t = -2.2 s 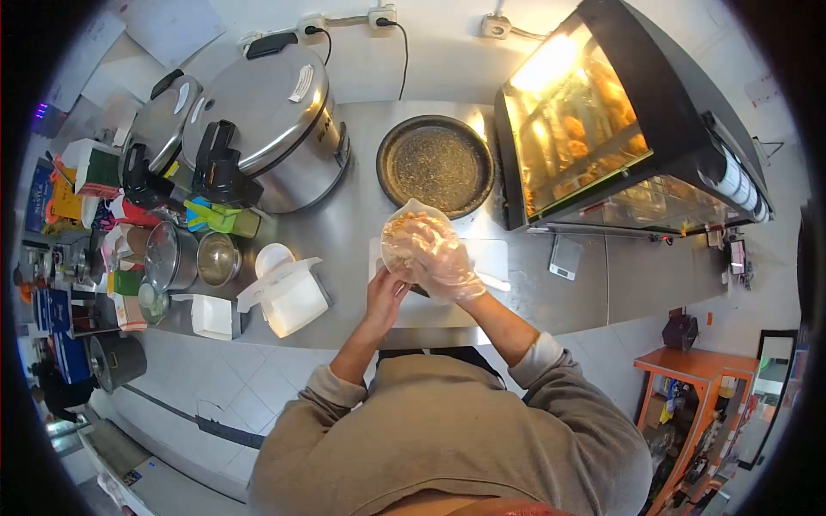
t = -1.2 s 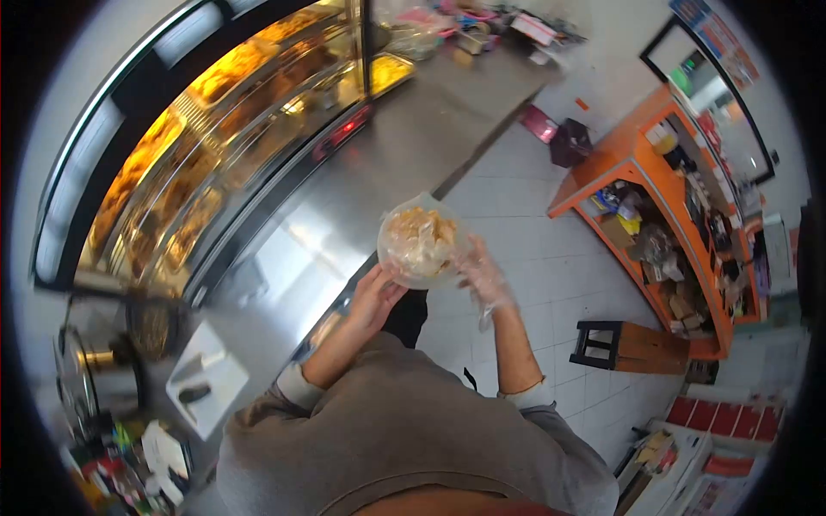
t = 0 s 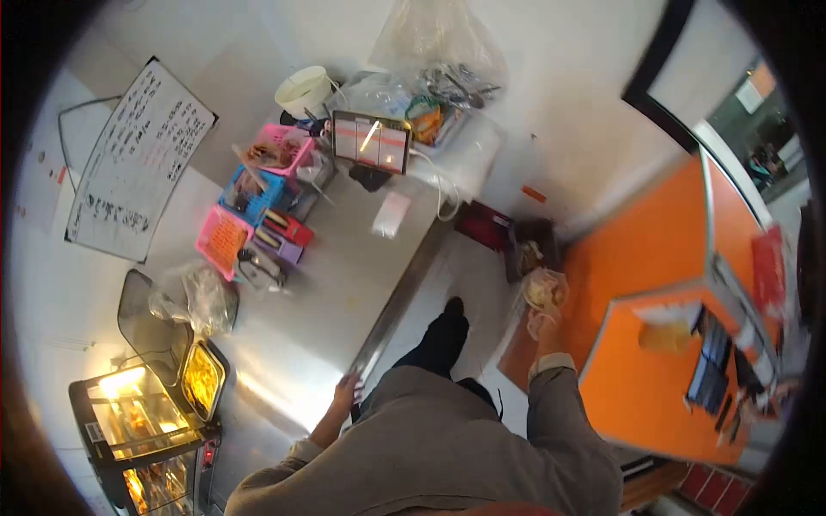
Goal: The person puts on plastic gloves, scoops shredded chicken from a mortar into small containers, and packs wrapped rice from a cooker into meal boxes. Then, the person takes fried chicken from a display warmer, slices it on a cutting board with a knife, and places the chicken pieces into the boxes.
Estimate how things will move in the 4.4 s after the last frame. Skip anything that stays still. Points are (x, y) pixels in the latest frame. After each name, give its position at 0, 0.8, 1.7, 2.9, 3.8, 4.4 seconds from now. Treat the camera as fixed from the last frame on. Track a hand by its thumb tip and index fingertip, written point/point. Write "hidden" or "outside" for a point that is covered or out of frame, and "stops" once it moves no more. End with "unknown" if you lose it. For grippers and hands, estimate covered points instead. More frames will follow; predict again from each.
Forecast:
clear round plastic container: (545, 289) (561, 232) (340, 403) outside stops
black stone pestle: outside outside outside outside outside (190, 514)
left hand: (356, 376)/(359, 376) (418, 429)/(421, 436) outside outside outside outside
right hand: (550, 302)/(546, 303) (549, 226)/(559, 225) (339, 406)/(342, 400) outside outside outside

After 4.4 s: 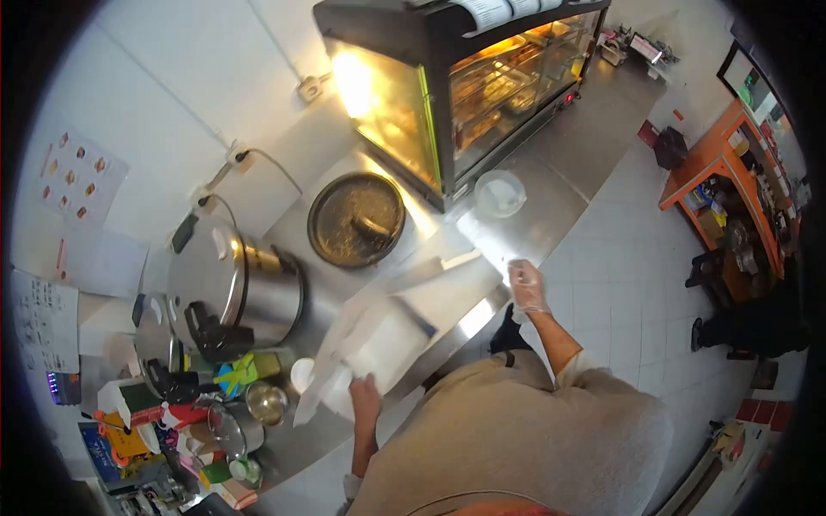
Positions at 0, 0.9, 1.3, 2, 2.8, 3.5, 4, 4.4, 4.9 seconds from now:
open paper meal box: (387, 335) (574, 139) (571, 132) stops
open paper meal box: (338, 387) (529, 160) (536, 151) stops
stack of blue paper boxes: hidden hidden hidden hidden (204, 442) (204, 442) (203, 436) (149, 453) (331, 444)
left hand: (376, 375)/(376, 379) (567, 150)/(547, 151) (515, 266)/(505, 264) (310, 391)/(301, 392) (186, 420)/(184, 422) (203, 406)/(203, 399) (189, 412)/(188, 408) (139, 469)/(141, 468) (327, 437)/(328, 439)
right hand: (512, 270)/(514, 265) (630, 300)/(631, 305) (595, 237)/(594, 247) (465, 300)/(473, 301) (357, 394)/(368, 387) (358, 443)/(369, 443) (367, 444)/(377, 446) (271, 439)/(271, 442) (380, 462)/(389, 469)

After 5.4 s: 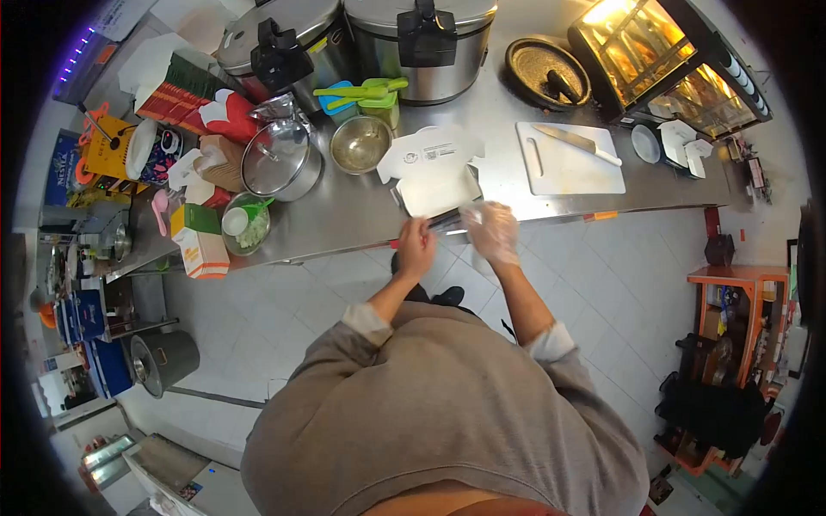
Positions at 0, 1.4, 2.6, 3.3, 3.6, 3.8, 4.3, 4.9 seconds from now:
stack of blue paper boxes: (436, 184) (359, 203) (265, 177) (206, 178) (211, 170) (204, 172) (219, 185) (221, 180)
blue paper meal box: hidden (504, 172) (461, 165) stops
stack of brown paper boxes: (190, 174) (190, 174) (208, 139) (210, 128) stops
left hand: (434, 229)/(428, 219) (342, 243)/(316, 210) (195, 130)/(195, 127) (147, 200)/(148, 198) (186, 183)/(187, 184) (188, 187)/(190, 185) (194, 192)/(194, 189) (197, 183)/(193, 177)
right hand: (470, 212)/(479, 211) (477, 180)/(490, 181) (251, 162)/(261, 156) (213, 183)/(215, 183) (220, 170)/(223, 167) (201, 159)/(207, 157) (219, 170)/(221, 164) (220, 159)/(222, 158)

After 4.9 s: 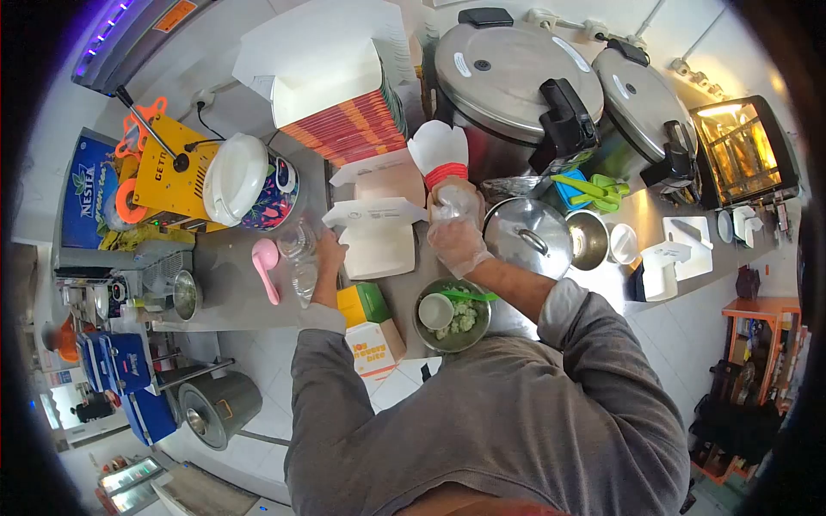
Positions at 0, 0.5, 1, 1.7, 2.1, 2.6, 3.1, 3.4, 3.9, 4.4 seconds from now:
blue paper meal box: (658, 273) (658, 273) (669, 274) (708, 320) (728, 310) (713, 264) (753, 288) (753, 288) (686, 226) (718, 271)
blue paper meal box: hidden hidden hidden hidden hidden (724, 296) (735, 334) (714, 332) (622, 299) (657, 294)
left hand: (346, 245)/(336, 236) (354, 243)/(341, 236) (476, 273)/(472, 258) (694, 341)/(717, 299) (697, 329)/(718, 292) (688, 310)/(707, 266) (703, 352)/(726, 301) (682, 347)/(700, 303) (600, 329)/(585, 302) (646, 335)/(636, 298)
right hand: (440, 239)/(441, 238) (451, 243)/(464, 231) (642, 286)/(650, 278) (694, 311)/(686, 305) (709, 302)/(704, 300) (693, 260)/(689, 260) (715, 310)/(710, 311) (698, 316)/(686, 314) (666, 236)/(664, 229) (702, 281)/(701, 276)

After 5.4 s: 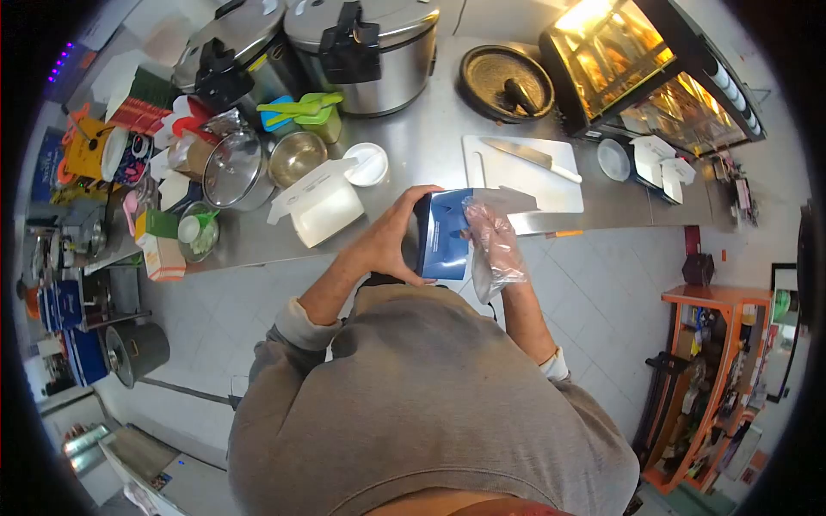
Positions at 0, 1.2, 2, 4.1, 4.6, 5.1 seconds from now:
blue paper meal box: (443, 233) (410, 203) (439, 187) (435, 201) stops
blue paper meal box: (323, 206) (331, 214) (367, 208) stops
left hand: (428, 277)/(437, 189) (309, 228)/(306, 211) (324, 82)/(316, 61) unknown
right hand: (472, 208)/(462, 209) (372, 212)/(374, 200) (393, 185)/(421, 188) unknown

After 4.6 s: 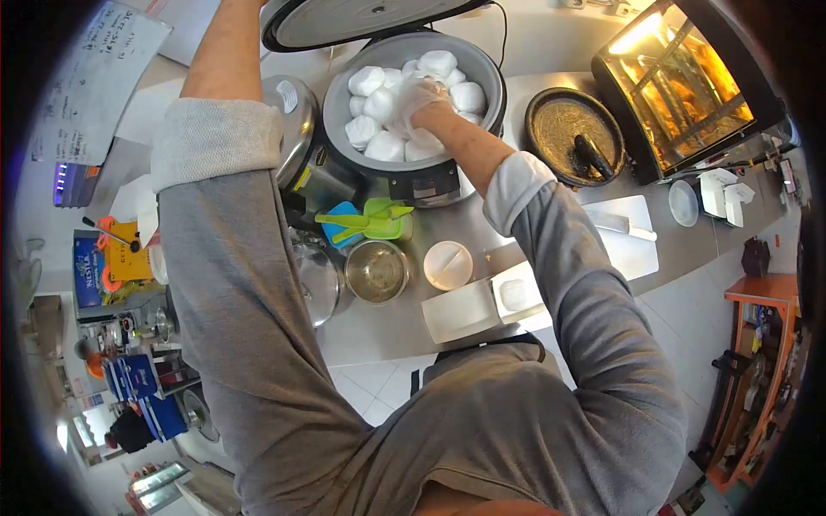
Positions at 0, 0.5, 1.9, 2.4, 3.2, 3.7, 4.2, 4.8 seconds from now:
blue paper meal box: (519, 292) (519, 292) (519, 292) (519, 292) (519, 292) (519, 292) (508, 273) (628, 253)
blue paper meal box: (460, 311) (460, 311) (460, 311) (460, 311) (460, 311) (463, 304) (427, 295) (552, 289)
steel rice cooker lid: (290, 123) (290, 123) (261, 59) (250, 69) (228, 90) (258, 143) (258, 143) hidden
white wrapped rice portion: (516, 294) (516, 294) (516, 294) (516, 294) (516, 294) (516, 294) (508, 286) (633, 262)
white wrapped rice portion: hidden (456, 257) hidden hidden hidden (448, 339) (448, 316) hidden
pink-printed wrapped rice portions: hidden hidden (278, 175) (267, 184) (242, 207) (586, 402) (729, 296) (707, 197)

